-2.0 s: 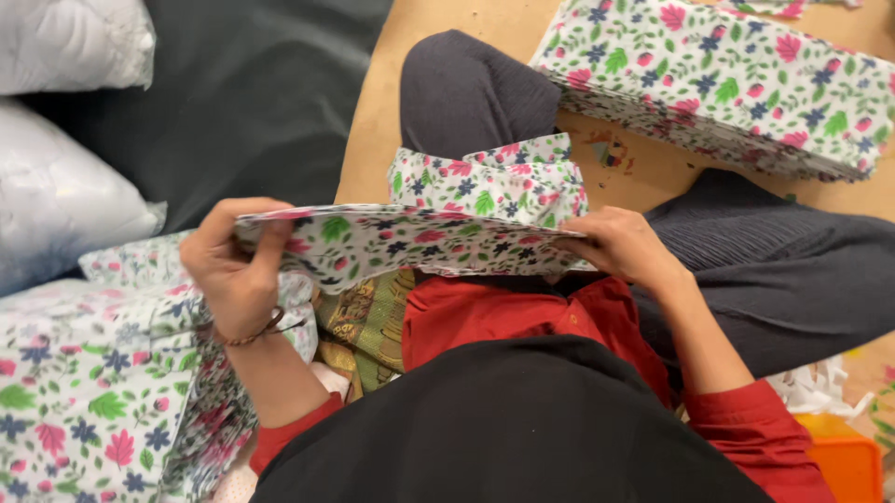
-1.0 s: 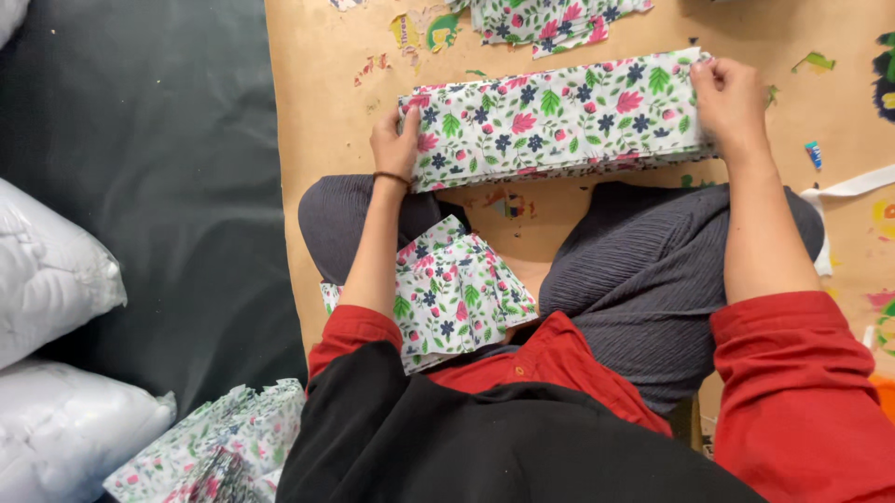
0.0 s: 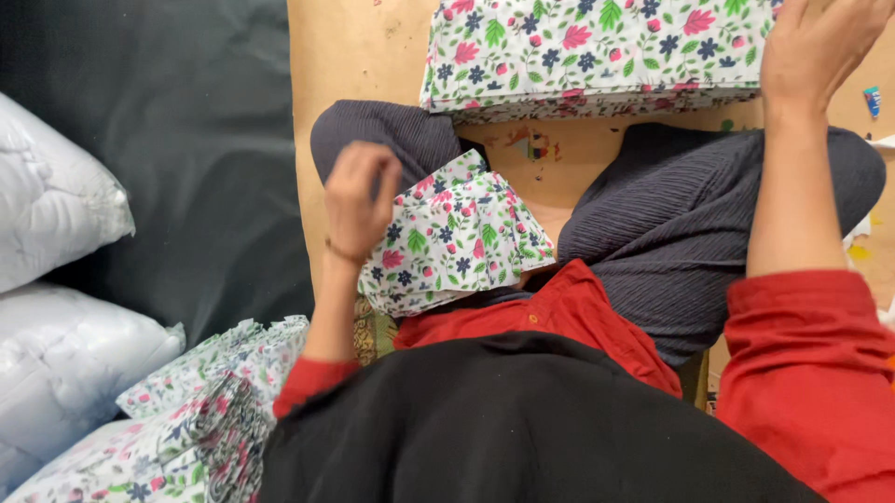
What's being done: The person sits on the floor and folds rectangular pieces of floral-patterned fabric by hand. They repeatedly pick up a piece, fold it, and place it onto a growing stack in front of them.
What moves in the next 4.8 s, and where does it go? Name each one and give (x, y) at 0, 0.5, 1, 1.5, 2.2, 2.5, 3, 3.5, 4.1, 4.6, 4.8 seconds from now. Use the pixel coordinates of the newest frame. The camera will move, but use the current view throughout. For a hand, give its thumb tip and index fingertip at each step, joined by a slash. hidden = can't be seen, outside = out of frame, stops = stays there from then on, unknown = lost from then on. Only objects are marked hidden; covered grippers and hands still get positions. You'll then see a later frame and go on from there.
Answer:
floral fabric strip: (450, 245) (467, 274) (477, 275) (490, 280) (481, 266) (471, 304) (466, 300) (588, 205) (597, 130) (604, 44) (608, 41)
left hand: (398, 159)/(402, 161) (473, 237)/(462, 220) (466, 247)/(465, 230) (524, 212)/(531, 212) (491, 202)/(506, 189) (496, 231)/(505, 228) (360, 335)/(362, 334) (377, 245)/(369, 242) (416, 129)/(407, 122) (448, 29)/(438, 14) (457, 23)/outside

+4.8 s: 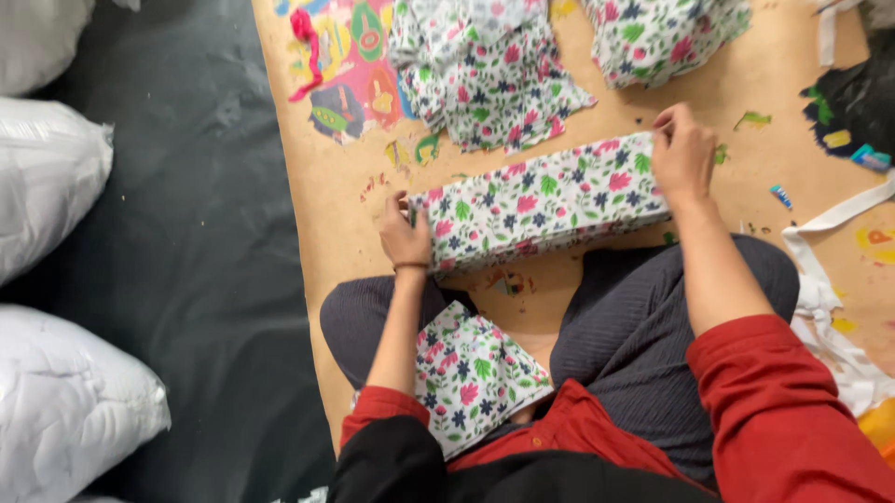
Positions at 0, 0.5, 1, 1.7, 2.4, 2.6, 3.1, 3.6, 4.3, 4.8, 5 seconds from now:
floral fabric strip: (541, 197) (527, 211) (527, 211) (527, 211) (527, 211) (527, 211) (527, 211) (527, 211) (527, 211) hidden hidden
floral fabric strip: (473, 380) (473, 380) (473, 380) (473, 380) (454, 400) (475, 396) (478, 404) (450, 429) (518, 316) (545, 198) (548, 194)
left hand: (424, 207)/(411, 195) (472, 226)/(461, 196) (462, 269)/(441, 235) (404, 405)/(383, 374) (435, 392)/(416, 364) (473, 371)/(464, 360) (479, 373)/(477, 374) (430, 428)/(417, 409) (384, 365)/(378, 364) (422, 211)/(413, 229) (417, 211)/(416, 223)
right hand: (658, 130)/(659, 119) (597, 169)/(626, 133) (615, 192)/(656, 158) (536, 288)/(537, 272) (490, 366)/(494, 358) (492, 373)/(492, 362) (493, 379)/(488, 379) (482, 398)/(484, 399) (677, 233)/(692, 256) (652, 150)/(679, 167) (656, 142)/(690, 162)

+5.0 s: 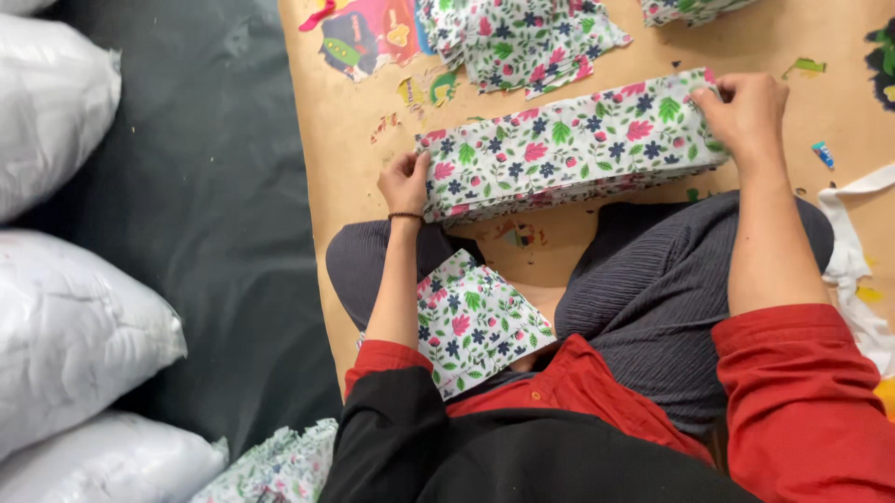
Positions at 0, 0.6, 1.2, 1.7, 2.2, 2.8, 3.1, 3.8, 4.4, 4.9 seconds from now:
floral fabric strip: (473, 330) (473, 330) (473, 330) (473, 330) (473, 330) (472, 331) (444, 317) (443, 342) (547, 115) (554, 154)
left hand: (427, 155)/(426, 167) (490, 173)/(489, 140) (452, 315)/(440, 280) (451, 315)/(444, 300) (480, 295)/(471, 290) (465, 303)/(460, 295) (465, 349)/(466, 347) (336, 378)/(342, 366) (383, 156)/(394, 163) (420, 184)/(416, 187)
right hand: (691, 90)/(726, 114) (629, 143)/(651, 93) (650, 139)/(713, 56) (715, 217)/(621, 168) (528, 283)/(519, 247) (490, 313)/(494, 293) (491, 324)/(505, 307) (518, 350)/(536, 339) (736, 87)/(728, 77) (704, 125)/(694, 118)

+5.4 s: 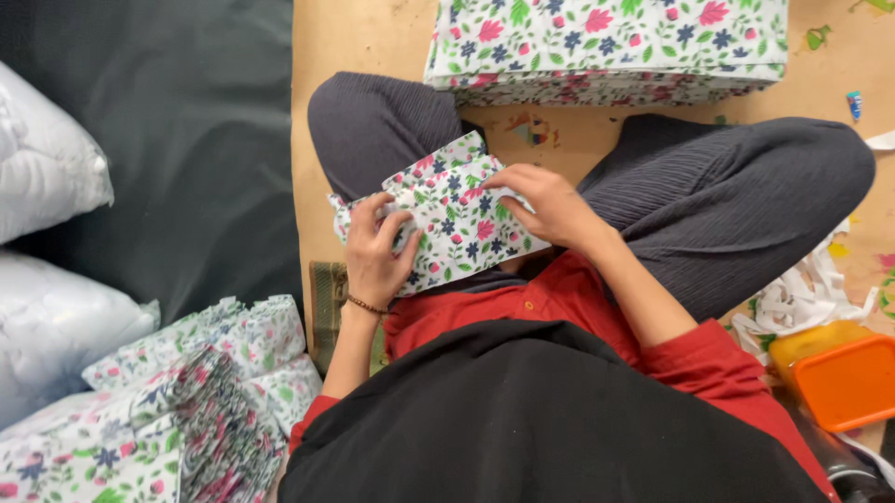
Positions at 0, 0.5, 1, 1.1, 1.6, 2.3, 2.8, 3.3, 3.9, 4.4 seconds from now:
floral fabric strip: (450, 228) (430, 241) (462, 256) (465, 253) (450, 267) (387, 300) (505, 230) (578, 144) (625, 90) (619, 4)
left hand: (416, 227)/(408, 217) (334, 252)/(333, 247) (513, 194)/(516, 196) (508, 189)/(514, 190) (487, 201)/(490, 184) (375, 328)/(364, 316) (307, 296)/(343, 284) (341, 163)/(337, 154) (421, 97)/(390, 62) outside
right hand: (506, 196)/(491, 183) (503, 214)/(512, 197) (518, 209)/(522, 192) (523, 201)/(521, 197) (489, 226)/(492, 221) (446, 264)/(445, 259) (797, 123)/(825, 110) (886, 101)/outside (872, 64)/outside outside

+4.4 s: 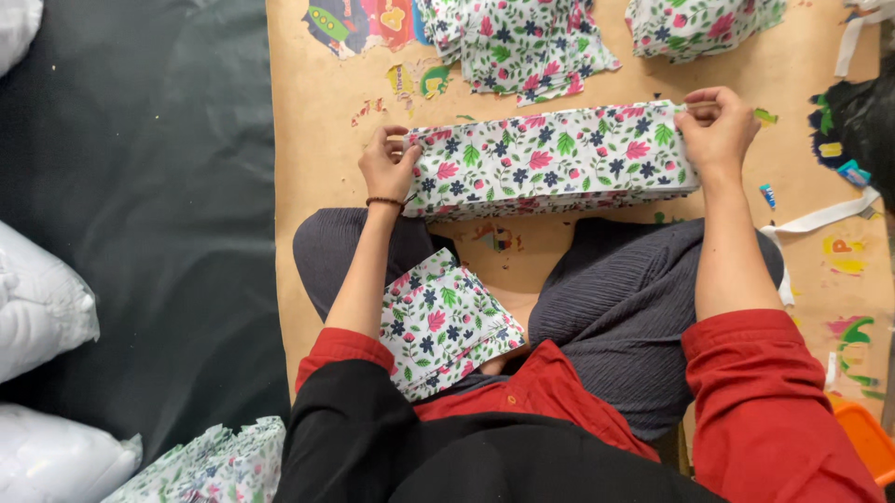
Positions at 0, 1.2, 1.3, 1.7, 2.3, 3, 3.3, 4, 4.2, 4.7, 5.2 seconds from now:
floral fabric strip: (548, 154) (464, 257) (464, 257) (464, 257) (464, 257) (464, 257) (464, 257) hidden hidden hidden hidden
floral fabric strip: (441, 328) (441, 328) (441, 328) (430, 328) (431, 329) (391, 298) (440, 304) (566, 132) (550, 154) (549, 157) (540, 161)
left hand: (416, 145)/(408, 136) (366, 350)/(356, 337) (379, 354)/(366, 340) (409, 378)/(402, 365) (409, 378)/(404, 364) (267, 404)/(273, 392) (267, 399)/(263, 396) (390, 196)/(397, 191) (415, 206)/(427, 198) (427, 201)/(430, 199) (440, 221)/(443, 194)
right hand: (678, 113)/(686, 102) (456, 305)/(419, 291) (452, 305)/(430, 284) (480, 351)/(457, 334) (479, 326)/(457, 320) (421, 306)/(410, 299) (555, 227)/(564, 234) (804, 150)/(765, 141) (687, 166)/(685, 157) (689, 166)/(688, 153) (658, 165)/(679, 119)

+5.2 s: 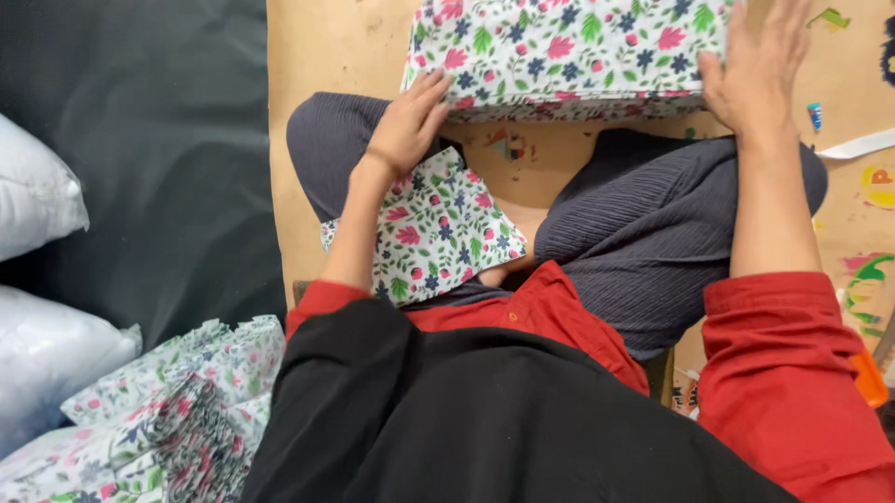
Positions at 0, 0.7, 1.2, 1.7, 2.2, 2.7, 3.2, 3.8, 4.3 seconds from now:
floral fabric strip: (436, 238) (444, 243) (440, 256) (457, 215) (487, 221) (491, 220) (489, 218) (535, 189) (589, 36)
left hand: (449, 107)/(455, 75) (426, 244)/(411, 214) (400, 280)/(382, 266) (296, 287)/(295, 279) (335, 254)/(320, 255) (334, 253)/(320, 241) (336, 250)/(319, 256) (346, 234)/(339, 223) (436, 4)/(430, 6)
right hand: (706, 55)/outside (475, 225)/(475, 209) (487, 230)/(486, 229) (585, 153)/(588, 153) (599, 162)/(606, 178) (598, 161)/(604, 172) (595, 164)/(601, 175) (718, 136)/(722, 145) outside

